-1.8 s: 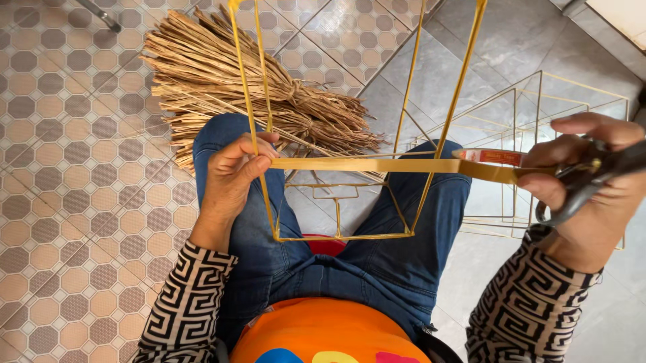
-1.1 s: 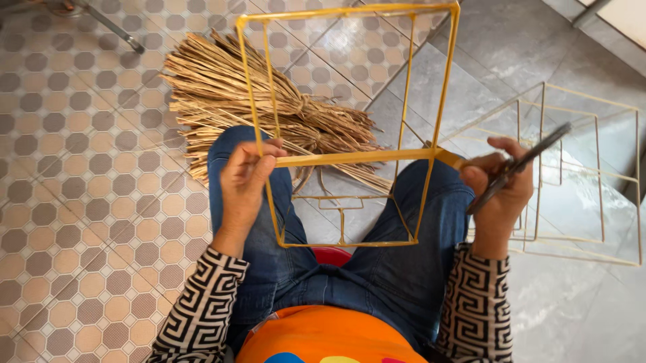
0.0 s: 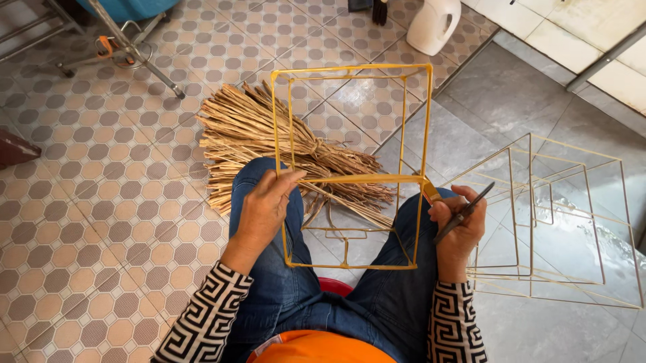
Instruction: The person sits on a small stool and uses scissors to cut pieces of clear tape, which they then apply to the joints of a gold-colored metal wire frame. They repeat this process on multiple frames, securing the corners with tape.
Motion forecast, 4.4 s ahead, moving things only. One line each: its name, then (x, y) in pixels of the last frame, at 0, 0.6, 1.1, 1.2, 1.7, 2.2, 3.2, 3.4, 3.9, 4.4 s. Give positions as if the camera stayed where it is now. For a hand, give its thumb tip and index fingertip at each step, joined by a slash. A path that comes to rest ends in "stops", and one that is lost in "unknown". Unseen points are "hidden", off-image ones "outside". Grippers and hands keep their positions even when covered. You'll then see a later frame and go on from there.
yellow-taped wire frame: (350, 169) (349, 166) (354, 168) (353, 170) (345, 178) (381, 205) (366, 200) (369, 202) (365, 202) (360, 208)
large metal scissors: (462, 213) (451, 216) (452, 216) (451, 218) (485, 209) (452, 240) (552, 237) (541, 234) (479, 223) (450, 231)
roll of yellowish tape: (431, 193) (428, 191) (430, 190) (429, 192) (437, 209) (397, 222) (464, 238) (461, 235) (421, 223) (399, 224)
left hand: (294, 187)/(297, 176) (305, 181)/(308, 155) (410, 182)/(411, 168) (405, 182)/(408, 174) (425, 212)/(409, 202) (370, 206)/(357, 213) (323, 213)/(322, 213) (321, 211)/(321, 212) (328, 216)/(329, 204) (334, 216)/(321, 211)
right hand: (436, 202)/(456, 188) (430, 202)/(450, 189) (429, 204)/(450, 189) (428, 204)/(448, 190) (453, 212)/(462, 193) (414, 239)/(428, 206) (493, 247)/(515, 223) (483, 244)/(504, 221) (439, 229)/(454, 206) (422, 235)/(428, 215)

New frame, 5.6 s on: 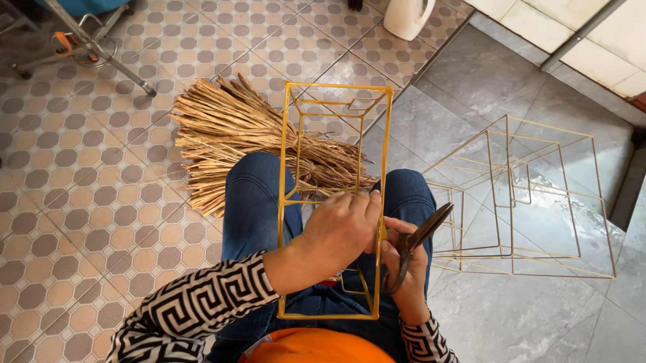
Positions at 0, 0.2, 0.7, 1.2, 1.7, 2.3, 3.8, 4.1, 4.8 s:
yellow-taped wire frame: (333, 200) (333, 202) (329, 198) (331, 197) (329, 194) (331, 187) (339, 183) (334, 181) (329, 181)
large metal scissors: (412, 242) (411, 242) (410, 241) (411, 240) (413, 237) (421, 233) (481, 216) (488, 209) (399, 260)
roll of yellowish tape: (378, 230) (375, 233) (365, 225) (364, 223) (364, 223) (367, 220) (415, 210) (420, 205) (413, 192)
left hand: (371, 230)/(376, 192) (369, 236)/(368, 208) outside/(512, 343) outside/(546, 327) outside/(573, 348) (509, 352)/(526, 322) (385, 195)/(375, 176) (392, 200)/(408, 195) (382, 189)/(402, 186)
right hand: (384, 241)/(387, 220) (383, 242)/(385, 221) (384, 241)/(384, 220) (384, 240)/(383, 219) (384, 239)/(383, 217) (392, 237)/(393, 217) (443, 213)/(451, 197) (446, 206)/(462, 189) (379, 280)/(381, 264)

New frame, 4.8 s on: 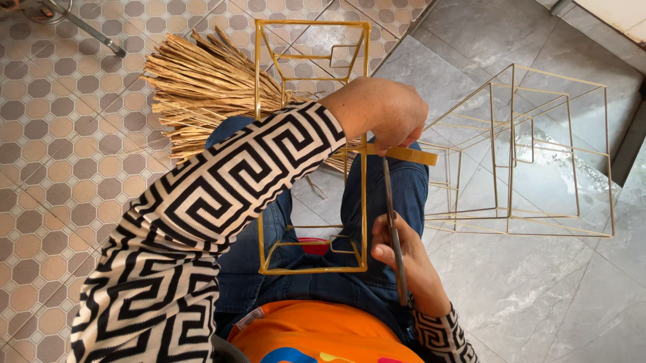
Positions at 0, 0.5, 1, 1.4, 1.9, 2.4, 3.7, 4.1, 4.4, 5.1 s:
yellow-taped wire frame: (313, 147) (313, 147) (313, 147) (313, 147) (311, 140) (316, 142) (293, 179) (294, 172) (297, 163) (283, 149)
large metal scissors: (393, 227) (390, 226) (380, 193) (428, 173) (393, 118) (401, 109) (346, 170) (346, 161) (345, 158) (375, 87)
roll of yellowish tape: (409, 154) (415, 150) (415, 150) (428, 28) (193, 67) (221, 91) (238, 133) (226, 132) (229, 132) (267, 132)
left hand: (375, 152)/(396, 148) (380, 148)/(398, 146) (382, 148)/(400, 145) (407, 51)/(415, 35) (213, 96)/(207, 90) (245, 115)/(240, 113) (248, 139)/(249, 134) (241, 137)/(240, 136) (240, 134)/(243, 132) (278, 151)/(279, 151)
right hand: (372, 248)/(375, 231) (374, 244)/(371, 233) (367, 206)/(360, 205) (398, 178)/(404, 174) (364, 130)/(370, 116) (372, 121)/(376, 106) (330, 165)/(336, 163) (334, 158)/(341, 157) (335, 156)/(343, 152) (358, 89)/(357, 79)

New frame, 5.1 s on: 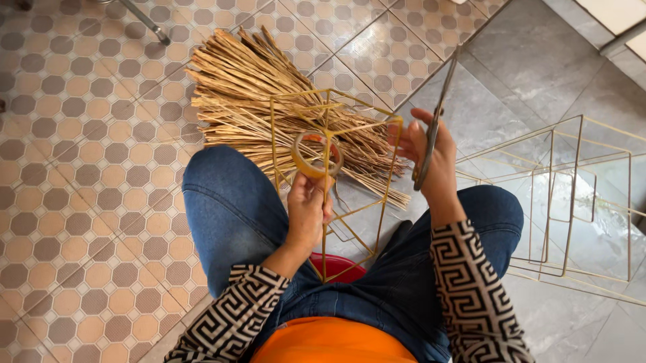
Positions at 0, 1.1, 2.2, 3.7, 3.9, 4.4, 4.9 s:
yellow-taped wire frame: (333, 176) (451, 37) (428, 47) stops
bare gold wire frame: (535, 207) (535, 207) (535, 207) (529, 206) (524, 206) (522, 199) (533, 171)
bare gold wire frame: (565, 212) (565, 212) (565, 212) (569, 211) (565, 213) (584, 239) (598, 265)
large metal scissors: (434, 126) (491, 32) (537, 63) (535, 235) (527, 233) (584, 262) (635, 300)
roll of yellowish tape: (316, 154) (315, 157) (349, 163) (502, 197) (498, 199) (471, 173) (481, 124)
left hand: (325, 175)/(325, 175) (326, 177)/(325, 174) (350, 184)/(349, 180) (526, 206)/(519, 197) (519, 205)/(518, 198) (494, 181)/(484, 172) (507, 141)/(500, 126)
right hand: (417, 126)/(415, 114) (474, 19)/(489, 8) (551, 9)/(555, 8) (518, 242)/(541, 233) (516, 241)/(537, 233) (562, 260)/(586, 261) (615, 292)/(630, 292)

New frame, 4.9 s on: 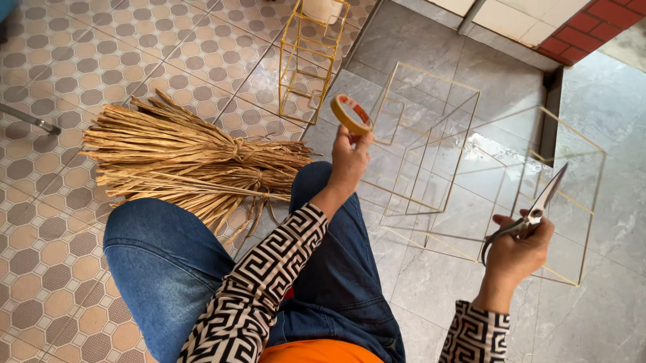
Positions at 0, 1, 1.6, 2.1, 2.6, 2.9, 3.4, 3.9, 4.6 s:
bare gold wire frame: (419, 139) (287, 88) (283, 217) (301, 218) (299, 216) (296, 220) (292, 215) stops
bare gold wire frame: (500, 200) (477, 175) (482, 179) stops
large metal scissors: (530, 217) (490, 152) (401, 240) (410, 263) (423, 244) (487, 268) (414, 301) (385, 290) (376, 270)
roll of yellowish tape: (351, 114) (134, 35) (138, 170) (259, 247) (240, 226) (224, 210) (340, 337) (293, 299) (286, 287)
left hand: (376, 121)/(368, 111) (134, 31)/(129, 22) (172, 232)/(162, 222) (244, 297)/(236, 286) (240, 273)/(233, 259) (236, 263)/(222, 248) outside/(291, 343) (151, 303)/(138, 277) (195, 285)/(201, 264)
right hand: (515, 217)/(524, 212) (470, 151)/(495, 143) (376, 248)/(374, 228) (390, 265)/(385, 251) (398, 244)/(398, 231) (448, 255)/(457, 241) (375, 338)/(367, 285) (347, 322)/(339, 276) (336, 301)/(329, 263)

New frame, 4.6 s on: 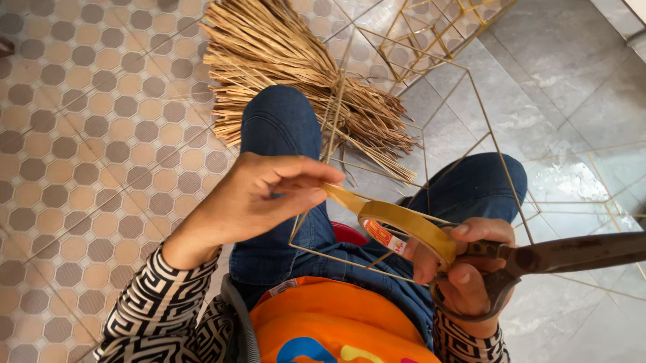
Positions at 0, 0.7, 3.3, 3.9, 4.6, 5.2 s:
bare gold wire frame: (404, 166) (400, 164) (392, 173) (401, 173) (385, 190) (413, 152)
large metal scissors: (525, 260) outside (579, 268) (577, 260) (518, 141) (364, 144)
roll of yellowish tape: (406, 234) (555, 273) (501, 244) (518, 249) (432, 185) (320, 149)
left hand: (321, 193)/(333, 176) (302, 182)/(312, 162) unknown
right hand: (463, 270)/(462, 231) (585, 300)/(623, 278) (539, 258)/(545, 245) (532, 253)/(542, 237) (455, 175)/(468, 129) (330, 168)/(357, 135)

